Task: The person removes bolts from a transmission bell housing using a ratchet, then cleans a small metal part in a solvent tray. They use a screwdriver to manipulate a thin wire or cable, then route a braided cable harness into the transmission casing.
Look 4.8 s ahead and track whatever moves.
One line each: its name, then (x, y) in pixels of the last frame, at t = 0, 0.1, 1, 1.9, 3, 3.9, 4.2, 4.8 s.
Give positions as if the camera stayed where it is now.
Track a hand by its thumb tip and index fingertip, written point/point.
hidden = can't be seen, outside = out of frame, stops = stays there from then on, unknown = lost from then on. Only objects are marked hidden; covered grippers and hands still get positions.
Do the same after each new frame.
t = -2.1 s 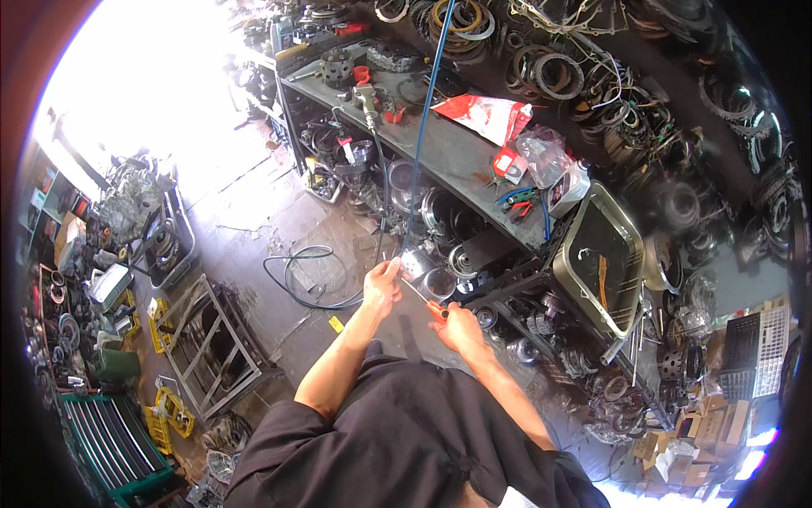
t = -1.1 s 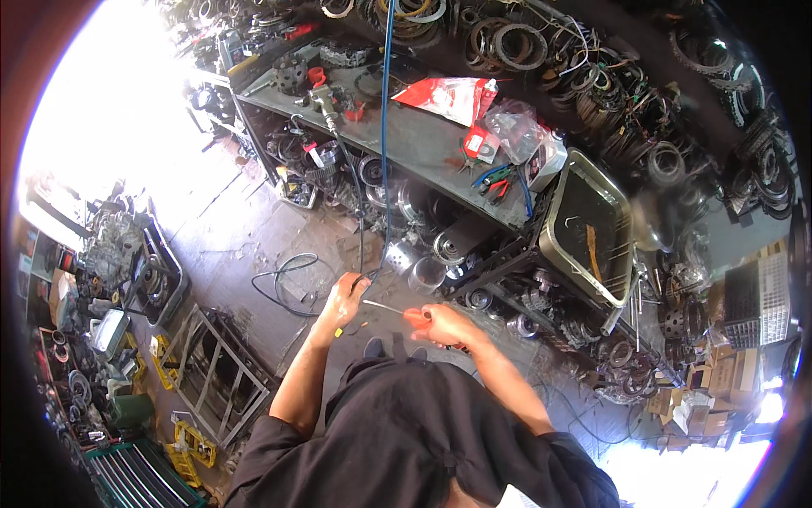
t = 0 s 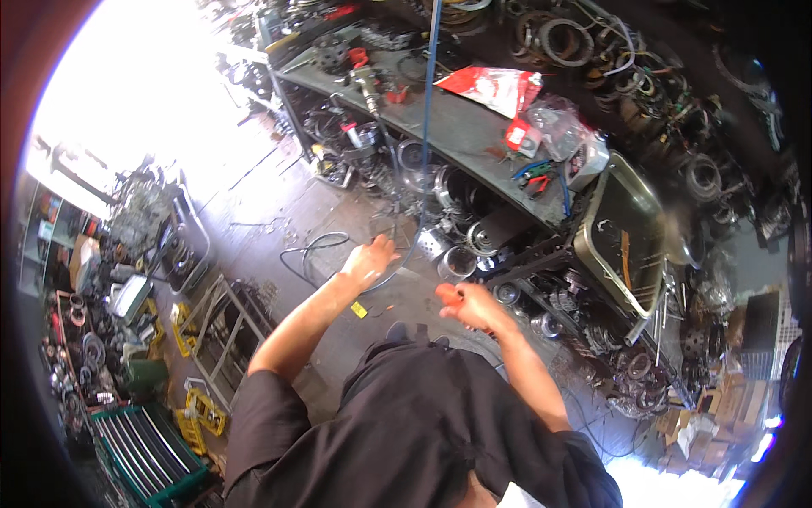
orange air blow gun with long metal nozzle: (447, 293) (443, 297) (447, 272) (447, 281) (449, 268) (441, 288) (436, 272) (454, 257)
sensor with black ribbed cable harness: (388, 249) (387, 251) (387, 238) (389, 240) (398, 248) (390, 248) (393, 244) (384, 267)
left hand: (395, 256)/(387, 251) (392, 262)/(387, 254) (388, 258)/(390, 248) (380, 244)/(382, 240) (393, 264)/(404, 243) (380, 223)/(396, 231) (386, 229)/(400, 234) (381, 230)/(391, 233)
right hand: (441, 318)/(445, 301) (441, 314)/(444, 300) (441, 297)/(448, 289) (444, 301)/(453, 293) (432, 283)/(435, 269) (434, 305)/(450, 294) (433, 291)/(447, 280) (447, 279)/(459, 269)

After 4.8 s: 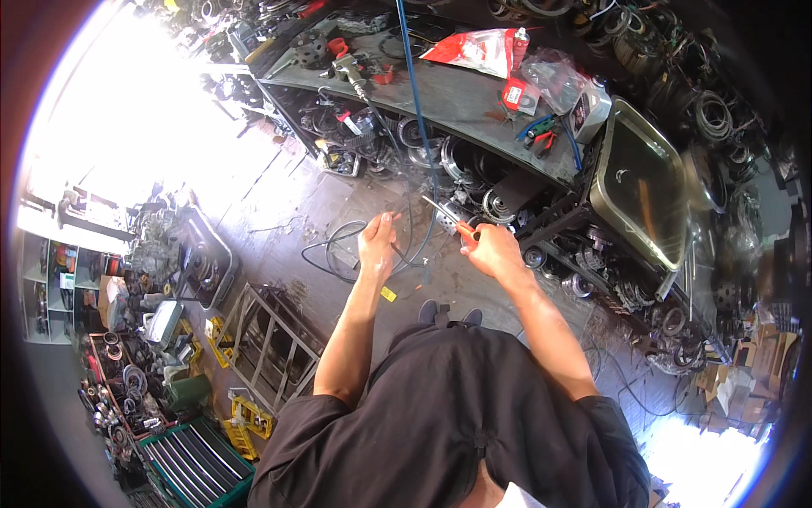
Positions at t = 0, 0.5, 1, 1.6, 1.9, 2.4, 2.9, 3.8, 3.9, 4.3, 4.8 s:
orange air blow gun with long metal nozzle: (466, 230) (466, 269) (446, 248) (443, 236) (453, 255) (442, 260) (444, 260) (452, 260) stops
sensor with black ribbed cable harness: (397, 250) (379, 242) (400, 242) (427, 233) (398, 225) (389, 216) (388, 215) (381, 207) (378, 206) (385, 207) (359, 208)
left hand: (387, 214)/(398, 215) (358, 201)/(371, 200) (379, 198)/(395, 196) (430, 238)/(438, 238) (390, 219)/(402, 219) (387, 215)/(401, 217) (386, 219)/(399, 223) (383, 222)/(401, 214) (381, 222)/(398, 213) (382, 221)/(404, 210) (377, 220)/(390, 202)
right hand: (461, 254)/(474, 241) (477, 292)/(482, 278) (432, 267)/(426, 238) (436, 247)/(438, 228) (445, 271)/(461, 254) (441, 280)/(456, 263) (443, 281)/(452, 261) (450, 282)/(462, 270) (451, 282)/(462, 270) (451, 277)/(463, 264) (449, 276)/(462, 263)

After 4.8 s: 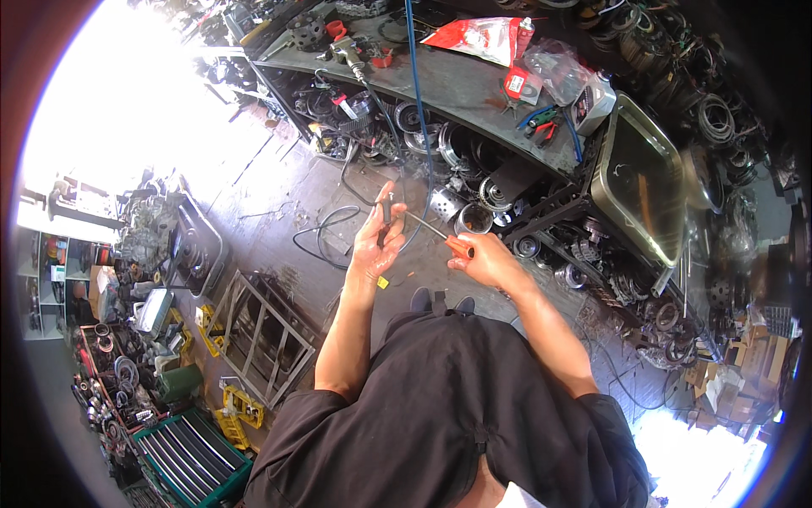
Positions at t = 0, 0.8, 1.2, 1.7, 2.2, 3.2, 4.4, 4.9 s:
orange air blow gun with long metal nozzle: (457, 245) (448, 245) (451, 245) (452, 253) (446, 244) (440, 247) (453, 233) (459, 232)
sensor with black ribbed cable harness: (357, 193) (348, 197) (361, 191) (368, 193) (392, 201) (384, 214) (390, 242) (393, 241)
left hand: (375, 206)/(389, 187) (395, 202)/(397, 187) (399, 207)/(406, 204) (391, 215)/(403, 218) (392, 210)/(393, 222) (387, 209)/(390, 203) (382, 214)/(389, 204) (375, 211)/(386, 206)

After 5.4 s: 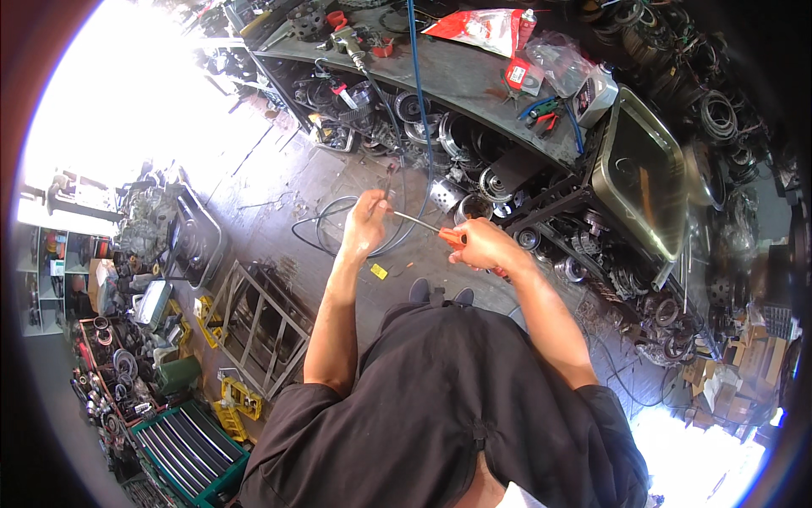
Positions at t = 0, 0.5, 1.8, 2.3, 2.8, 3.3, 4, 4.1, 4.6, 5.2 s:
orange air blow gun with long metal nozzle: (450, 236) (441, 225) (441, 230) (449, 230) (449, 231) (447, 234) (442, 245) (442, 233) (431, 239) (433, 234)
sensor with black ribbed cable harness: (383, 198) (385, 200) (399, 220) (394, 232) (395, 232) (384, 240) (386, 202) (382, 191) (384, 186) (389, 192)
left hand: (384, 202)/(385, 195) (387, 209)/(390, 186) (393, 209)/(399, 196) (389, 204)/(398, 200) (388, 207)/(399, 202) (370, 205)/(390, 201) (378, 177)/(386, 169) (370, 171)/(379, 164) (360, 171)/(369, 162) (376, 174)/(379, 158)
right hand: (453, 258)/(453, 240) (447, 248)/(449, 232) (445, 256)/(451, 240) (454, 254)/(457, 242) (452, 255)/(452, 237) (451, 259)/(446, 239) (455, 263)/(452, 251) (450, 259)/(445, 243) stops

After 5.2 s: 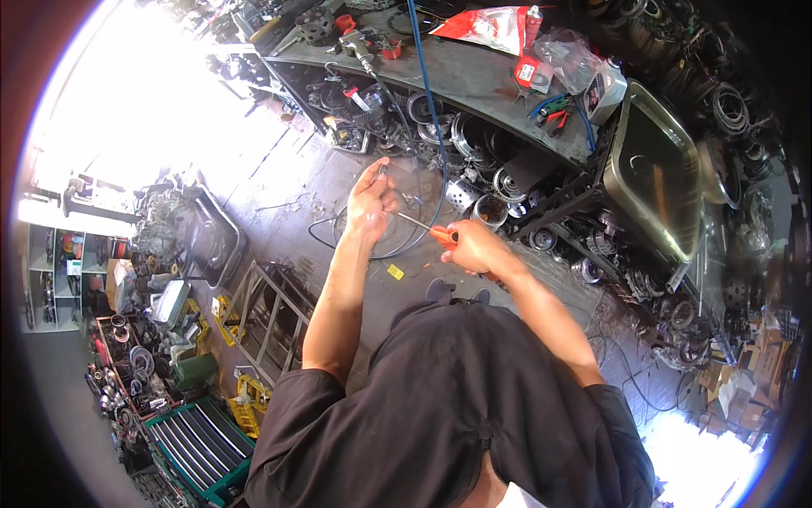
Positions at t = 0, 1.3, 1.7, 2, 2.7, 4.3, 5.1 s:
orange air blow gun with long metal nozzle: (441, 235) (436, 257) (436, 247) (454, 220) (440, 176) (549, 150) hidden
sensor with black ribbed cable harness: (398, 193) (349, 195) (347, 198) (357, 199) hidden (381, 298) (485, 448)
left hand: (384, 176)/(387, 160) (382, 204)/(387, 181) (377, 215)/(378, 197) (388, 216)/(386, 201) (371, 178)/(376, 164) (343, 314)/(334, 291) (510, 467)/(494, 464)
right hand: (446, 260)/(448, 247) (453, 280)/(434, 254) (448, 269)/(435, 250) (456, 234)/(453, 238) (450, 215)/(438, 202) (436, 213)/(425, 226) (456, 442)/(455, 439)

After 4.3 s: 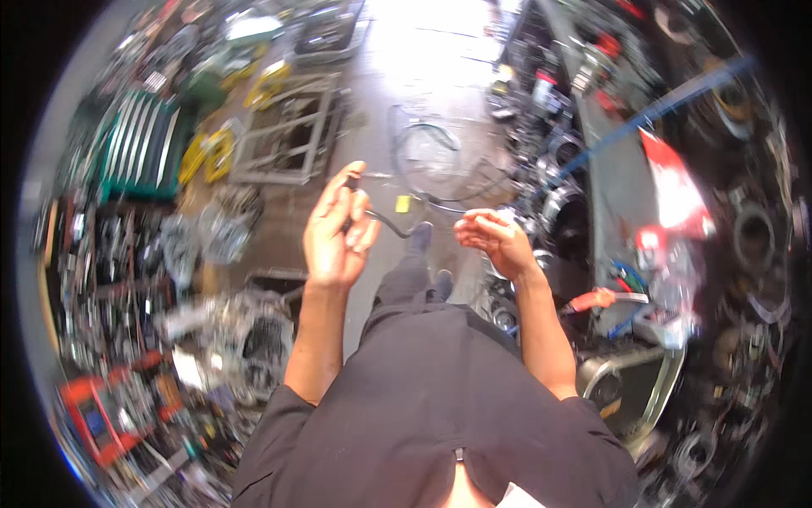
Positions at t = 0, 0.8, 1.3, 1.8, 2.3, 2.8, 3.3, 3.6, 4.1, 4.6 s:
sensor with black ribbed cable harness: (377, 216) (297, 387) (289, 376) (280, 336) (268, 336) (266, 334) (277, 333) (276, 343) (271, 335) (279, 346)
left hand: (340, 189)/(356, 166) (293, 419)/(288, 404) (295, 417)/(284, 405) (292, 344)/(288, 344) (273, 331)/(271, 335) (267, 334)/(269, 336) stops
right hand: (484, 219)/(467, 215) (286, 358)/(288, 354) (268, 366)/(276, 368) (284, 330)/(278, 333) (270, 326)/(264, 333) (272, 339)/(268, 344) (274, 326)/(267, 324) (266, 330)/(261, 330) stops

